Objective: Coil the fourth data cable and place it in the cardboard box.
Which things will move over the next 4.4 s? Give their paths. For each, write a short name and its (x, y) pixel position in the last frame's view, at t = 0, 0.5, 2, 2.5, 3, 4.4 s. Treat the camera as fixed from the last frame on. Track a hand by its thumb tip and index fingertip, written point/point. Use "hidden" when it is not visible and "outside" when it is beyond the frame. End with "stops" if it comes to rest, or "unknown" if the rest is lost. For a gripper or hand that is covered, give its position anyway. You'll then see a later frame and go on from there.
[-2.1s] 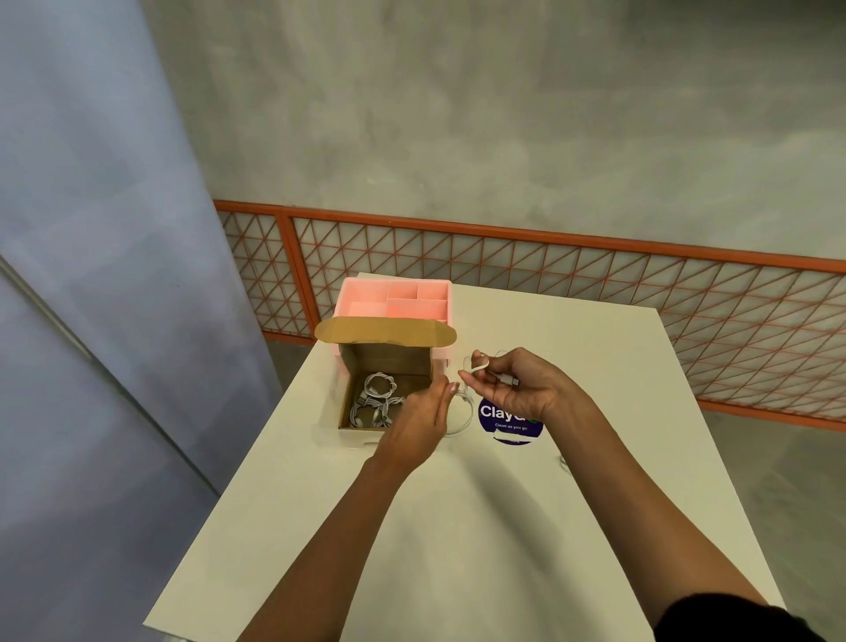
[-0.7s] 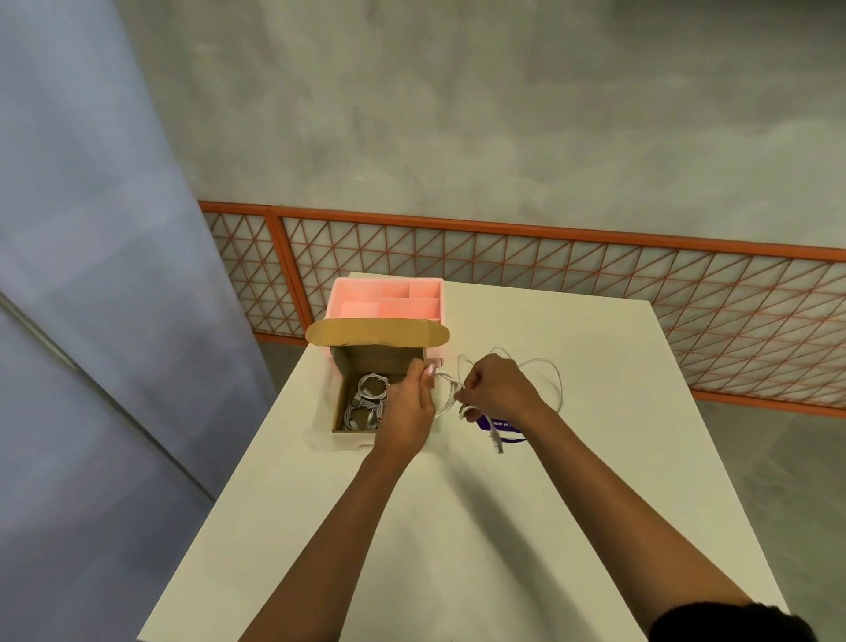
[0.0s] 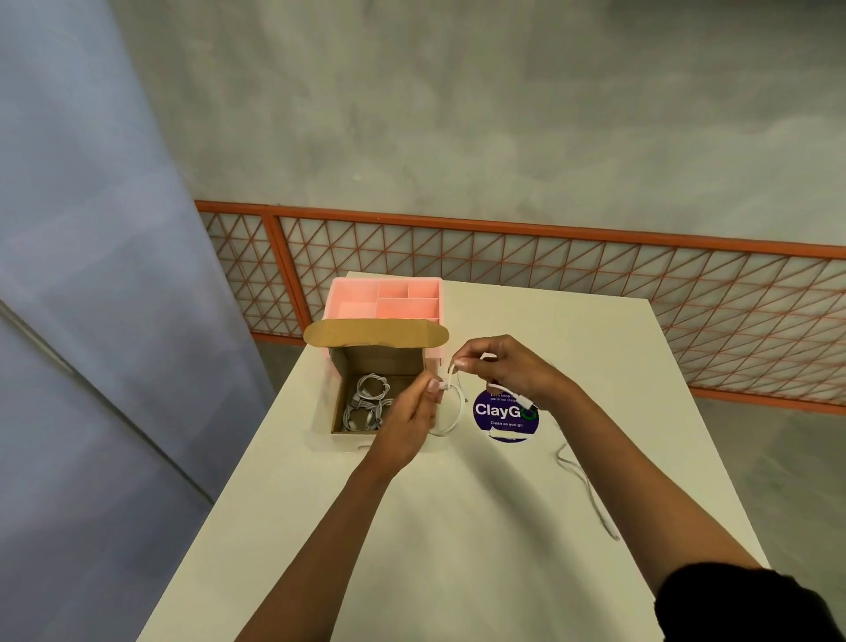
white data cable: (449, 401) (462, 412) (465, 391) (450, 386) (446, 385) (451, 401)
left hand: (437, 384)/(451, 392) (464, 391)/(470, 403) (457, 371)/(464, 402) (435, 363)/(455, 385) (430, 359)/(450, 371) (441, 382)/(448, 382)
right hand: (455, 360)/(450, 368) (458, 376)/(456, 380) (470, 355)/(486, 356) (448, 365)/(437, 380) (453, 378)/(458, 381) (496, 349)/(485, 357)

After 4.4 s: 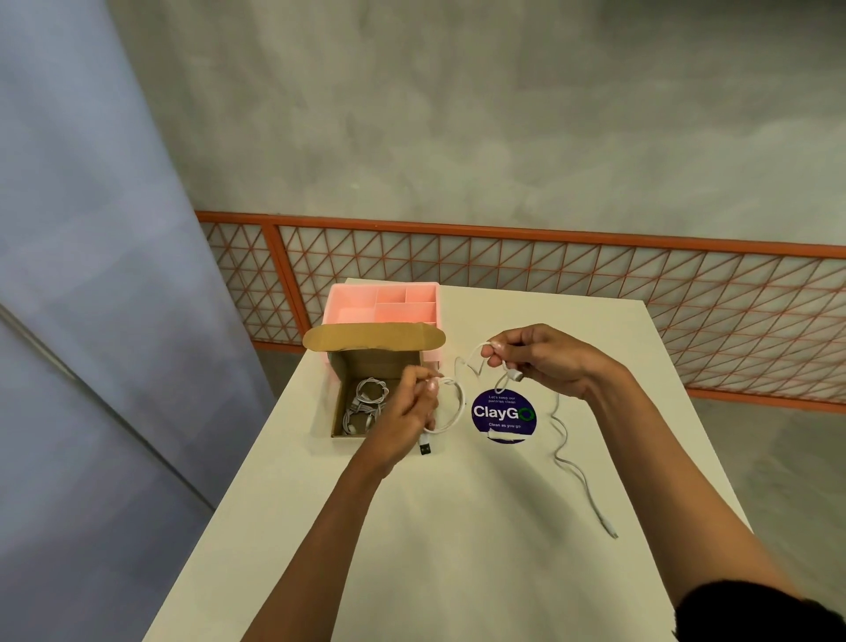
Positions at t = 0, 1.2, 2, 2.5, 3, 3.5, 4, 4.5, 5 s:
white data cable: (447, 401) (447, 393) (434, 395) (419, 395) (430, 410) (432, 401) stops
left hand: (437, 383)/(444, 383) (447, 372)/(446, 379) (432, 380)/(436, 377) (412, 377)/(420, 378) (447, 398)/(450, 382) (440, 375)/(437, 376) (439, 371)/(433, 372) stops
right hand: (490, 349)/(480, 358) (459, 383)/(455, 381) (459, 388)/(451, 392) (466, 375)/(455, 381) (474, 368)/(464, 374) (467, 368)/(456, 368) (447, 383)/(434, 385) (451, 395)/(447, 401) (470, 369)/(462, 375)

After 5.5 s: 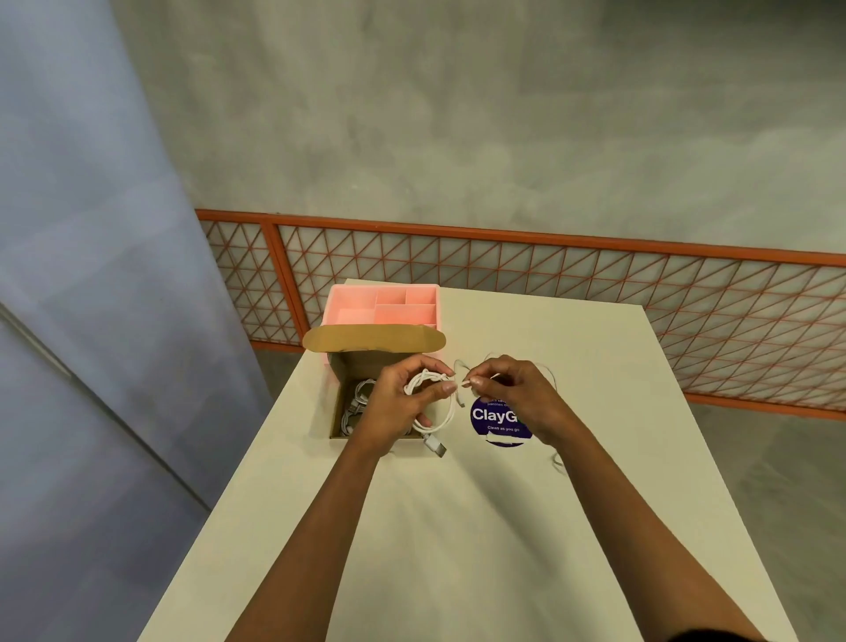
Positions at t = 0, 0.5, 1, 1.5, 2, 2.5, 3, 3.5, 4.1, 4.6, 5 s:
white data cable: (432, 400) (424, 398) (428, 398) (435, 394) (439, 389) (422, 408) (401, 415) (396, 395) stops
left hand: (452, 384)/(452, 374) (441, 378)/(435, 371) (441, 377)/(441, 366) (422, 388)/(424, 390) (422, 379)/(426, 381) (409, 399)/(412, 400) (391, 414)/(385, 417) (385, 393)/(374, 395) (381, 388)/(370, 392) (382, 396)/(382, 400) (442, 420)/(445, 417)
right hand: (473, 381)/(466, 381) (451, 403)/(439, 398) (440, 399)/(436, 400) (441, 403)/(428, 408) (455, 410)/(450, 404) (447, 428)/(441, 437) (421, 415)/(414, 418) (406, 404)/(407, 403) (406, 392)/(395, 400) (419, 397)/(406, 398) (472, 413)/(463, 414)

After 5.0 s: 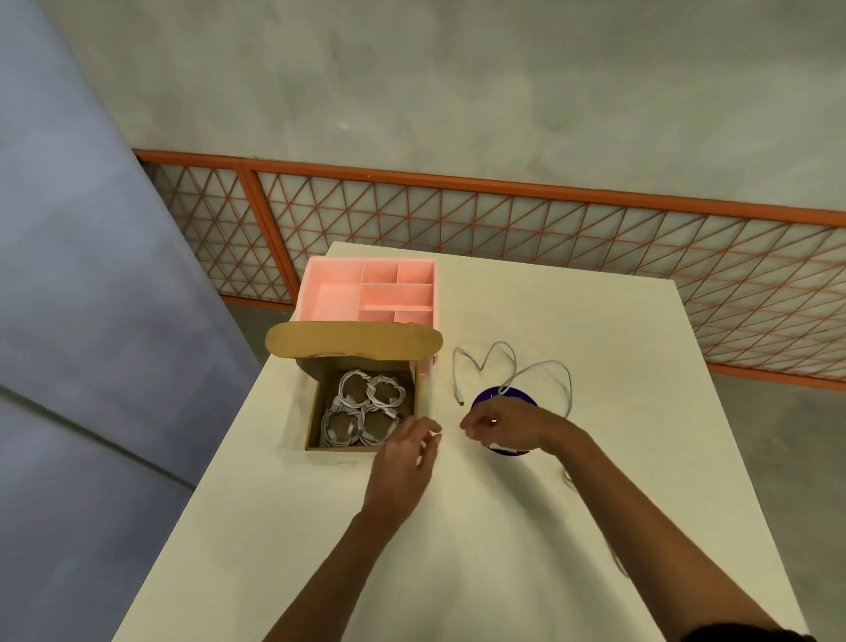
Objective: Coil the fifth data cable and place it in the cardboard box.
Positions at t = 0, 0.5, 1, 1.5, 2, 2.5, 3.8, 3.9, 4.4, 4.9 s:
light grey data cable: (564, 367) (565, 372) (567, 369) (535, 396) (521, 419) (572, 436) (563, 462) (565, 460) (457, 420) (422, 431)
left hand: (436, 435)/(440, 431) (480, 401)/(474, 378) (480, 351)/(479, 355) (500, 353)/(522, 370) (476, 369)/(500, 392) (398, 371)/(434, 375) (436, 441)/(458, 461) (438, 448)/(455, 458) (379, 370)/(420, 334) (385, 363)/(416, 333)
right hand: (472, 430)/(462, 427) (495, 341)/(487, 342) (510, 352)/(500, 357) (526, 341)/(531, 348) (531, 370)/(536, 373) (453, 452)/(461, 472) (441, 372)/(456, 387) (448, 369)/(460, 384) (459, 420)/(453, 453) (423, 448)/(423, 481)

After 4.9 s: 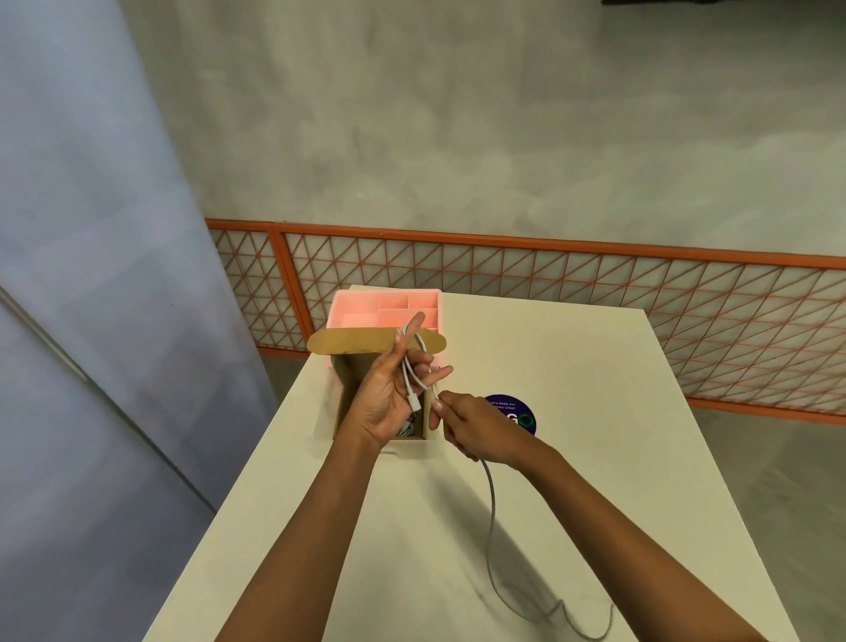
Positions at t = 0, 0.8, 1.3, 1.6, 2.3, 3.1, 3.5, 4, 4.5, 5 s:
light grey data cable: (432, 388) (443, 377) (452, 388) (447, 388) (440, 388) (426, 365) (418, 370) (422, 373) (460, 384) (451, 382)
left hand: (405, 335)/(426, 317) (445, 365)/(467, 373) (438, 366)/(446, 388) (433, 358)/(432, 380) (431, 362)/(469, 368) (412, 334)/(437, 320) (405, 332)/(427, 319) (425, 337)/(439, 326) (467, 359)/(495, 371) (445, 347)/(440, 374)
right hand: (434, 399)/(434, 426) (447, 342)/(465, 369) (442, 335)/(450, 356) (442, 364)/(440, 349) (452, 334)/(450, 345) (446, 375)/(443, 400) (434, 389)/(436, 417) (448, 366)/(463, 405) (462, 311)/(466, 324) (462, 336)/(461, 378)

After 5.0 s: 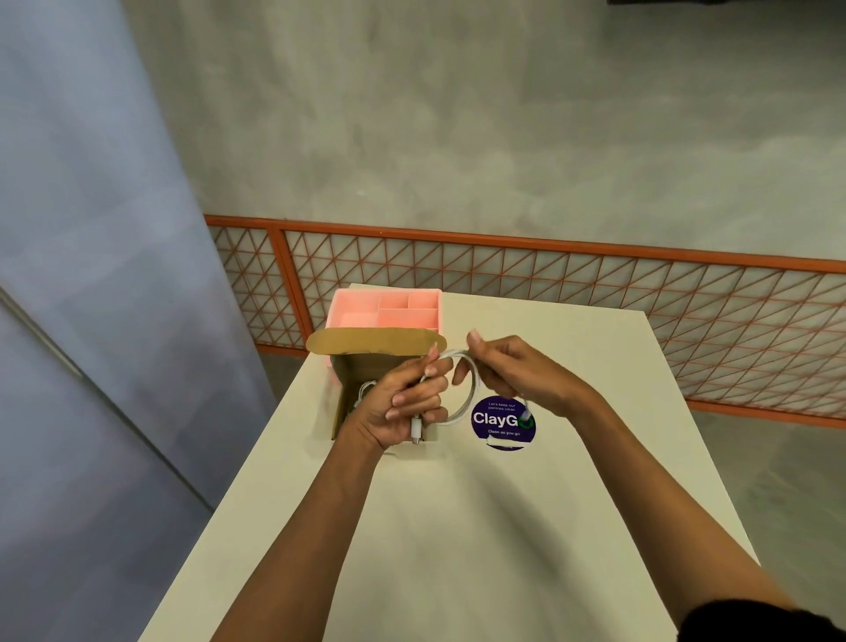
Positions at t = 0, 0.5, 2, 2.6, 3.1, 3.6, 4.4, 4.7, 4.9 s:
left hand: (447, 349)/(441, 377) (435, 348)/(443, 378) (428, 348)/(422, 379) (444, 353)/(429, 379) (430, 348)/(436, 374) (434, 348)/(444, 369) (435, 355)/(440, 368) (431, 353)/(439, 370) (421, 348)/(434, 366)
right hand: (464, 338)/(462, 381) (463, 357)/(474, 384) (522, 380)/(506, 374) (486, 335)/(486, 336) (459, 375)/(442, 375) (456, 397)/(474, 397) (482, 379)/(463, 380) (483, 403)/(459, 407) (491, 398)/(475, 408)

